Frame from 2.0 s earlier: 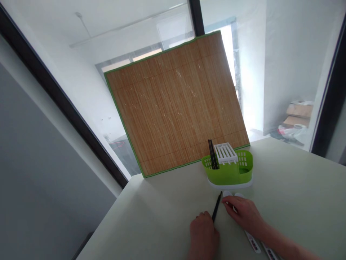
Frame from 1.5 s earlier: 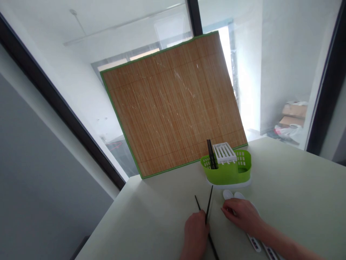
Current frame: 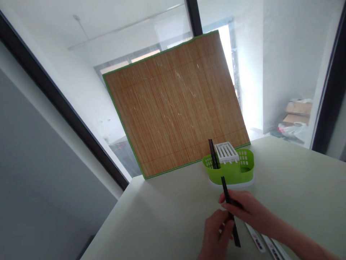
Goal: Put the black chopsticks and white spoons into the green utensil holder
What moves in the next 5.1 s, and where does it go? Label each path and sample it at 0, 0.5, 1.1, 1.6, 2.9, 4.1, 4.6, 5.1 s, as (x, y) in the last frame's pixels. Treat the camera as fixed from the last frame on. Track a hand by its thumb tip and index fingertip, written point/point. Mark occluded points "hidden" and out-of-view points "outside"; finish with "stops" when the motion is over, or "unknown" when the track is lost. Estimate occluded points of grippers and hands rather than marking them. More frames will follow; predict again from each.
pair of black chopsticks: (231, 212) (227, 213) (230, 213) (195, 156) (211, 156) (212, 155) stops
left hand: (231, 220)/(236, 224) (228, 218)/(229, 219) (230, 218)/(230, 218) (198, 160)/(196, 159) (211, 160)/(209, 160) (211, 158)/(209, 163) (207, 190)/(210, 186) (212, 202)/(216, 197)
right hand: (224, 205)/(222, 206) (221, 213)/(225, 219) (225, 215)/(231, 219) (233, 194)/(230, 198) (224, 217)/(222, 221) (227, 205)/(225, 209) (239, 199)/(236, 193) (233, 196)/(232, 196)

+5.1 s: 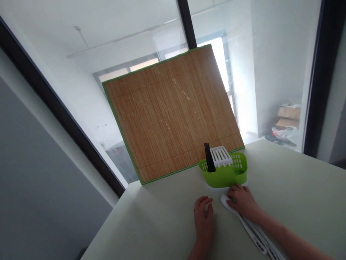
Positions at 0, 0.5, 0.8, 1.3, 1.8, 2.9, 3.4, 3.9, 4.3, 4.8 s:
small white spoon: (243, 222) (223, 204) (223, 207) (208, 176) (204, 160) (211, 162) stops
small white spoon: (254, 228) (254, 228) (254, 228) (254, 228) (254, 228) (241, 214) (228, 208) (220, 194) (199, 156) (205, 163)
left hand: (209, 206)/(212, 200) (212, 206)/(210, 198) (217, 208)/(215, 198) (198, 174)/(198, 176) (197, 152)/(197, 154) (213, 199)/(212, 193) (221, 205)/(221, 198) (210, 187)/(210, 189) (191, 149)/(189, 151) (200, 157)/(199, 158)
right hand: (228, 199)/(228, 200) (222, 192)/(219, 190) (223, 198)/(219, 194) (227, 199)/(223, 197) (230, 192)/(229, 194) (228, 189)/(227, 191) (229, 197)/(222, 191) (230, 196)/(224, 191) (237, 196)/(234, 196) (235, 200)/(238, 205)

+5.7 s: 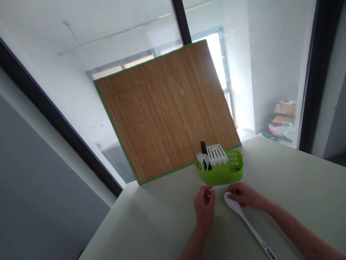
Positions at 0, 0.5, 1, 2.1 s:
long white spoon: (247, 222) (225, 209) (220, 207) (202, 162)
left hand: (212, 190)/(212, 188) (219, 201)/(218, 198) (213, 200)/(213, 203) (197, 158)/(196, 162)
right hand: (227, 196)/(230, 199) (225, 194)/(220, 190) (225, 203)/(219, 194) (218, 209)/(214, 208)

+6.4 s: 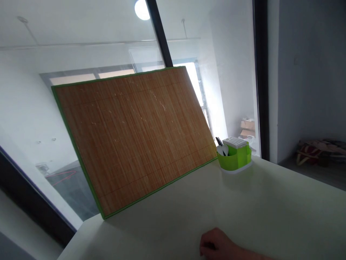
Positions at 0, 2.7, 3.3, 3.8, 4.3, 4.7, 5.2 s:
small white spoon: (225, 152) (225, 152) (225, 152) (225, 152) (186, 195) (187, 196) (168, 182)
small white spoon: (222, 153) (222, 153) (222, 153) (222, 153) (182, 199) (182, 199) (160, 194)
long white spoon: (221, 153) (221, 153) (221, 153) (221, 153) (180, 198) (181, 199) (158, 193)
green utensil holder: (235, 157) (203, 194) (202, 202) (203, 200) stops
right hand: (205, 253)/(201, 257) (201, 183)/(215, 177) (203, 199)/(214, 191) (215, 211)/(214, 196) (215, 222)/(215, 226) (209, 253)/(210, 259) (211, 253)/outside

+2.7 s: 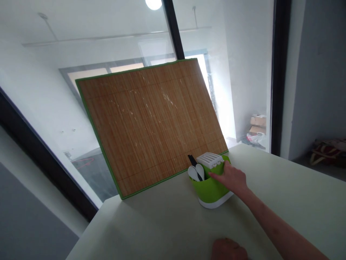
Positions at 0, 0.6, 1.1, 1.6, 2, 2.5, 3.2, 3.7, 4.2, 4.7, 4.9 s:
small white spoon: (202, 174) (202, 174) (202, 174) (202, 179) (203, 179) (188, 165) outside outside outside outside outside
small white spoon: (196, 177) (196, 177) (196, 177) (197, 182) (198, 182) (181, 174) outside outside outside outside outside
long white spoon: (194, 176) (194, 176) (194, 176) (196, 182) (197, 182) (179, 173) outside outside outside outside outside
left hand: outside outside (197, 198)/(194, 193) (197, 179)/(195, 172) (198, 178)/(195, 176) (167, 158)/(162, 163) (120, 257)/(124, 253) outside/(129, 249) outside/(118, 252) outside outside
right hand: (210, 172)/(224, 167) (213, 186)/(222, 180) (223, 198)/(223, 185) (223, 207)/(223, 210) (217, 232)/(218, 238) (218, 233)/(220, 239) (219, 236)/(222, 243) stops

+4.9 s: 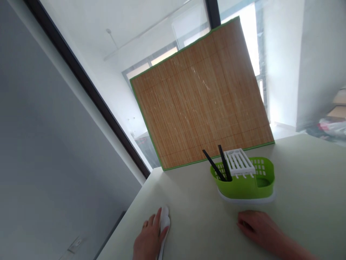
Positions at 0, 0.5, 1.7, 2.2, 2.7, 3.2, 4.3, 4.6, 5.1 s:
pair of black chopsticks: (215, 166) (215, 166) (221, 160) (159, 165) (138, 214) (131, 232) (138, 223) stops
bunch of black chopsticks: (225, 164) (225, 164) (222, 161) (161, 163) (139, 213) (133, 230) (141, 223) stops
green utensil holder: (243, 179) (243, 179) (243, 179) (243, 179) (243, 179) (243, 179) (243, 179) (244, 178) (202, 171)
left hand: (166, 224)/(161, 208) (218, 154)/(218, 157) (218, 144)/(218, 155) (162, 144)/(160, 156) (149, 200)/(145, 208) (145, 210)/(141, 209) (204, 188)/(203, 178) (238, 189)/(233, 183) (192, 173)/(188, 174)

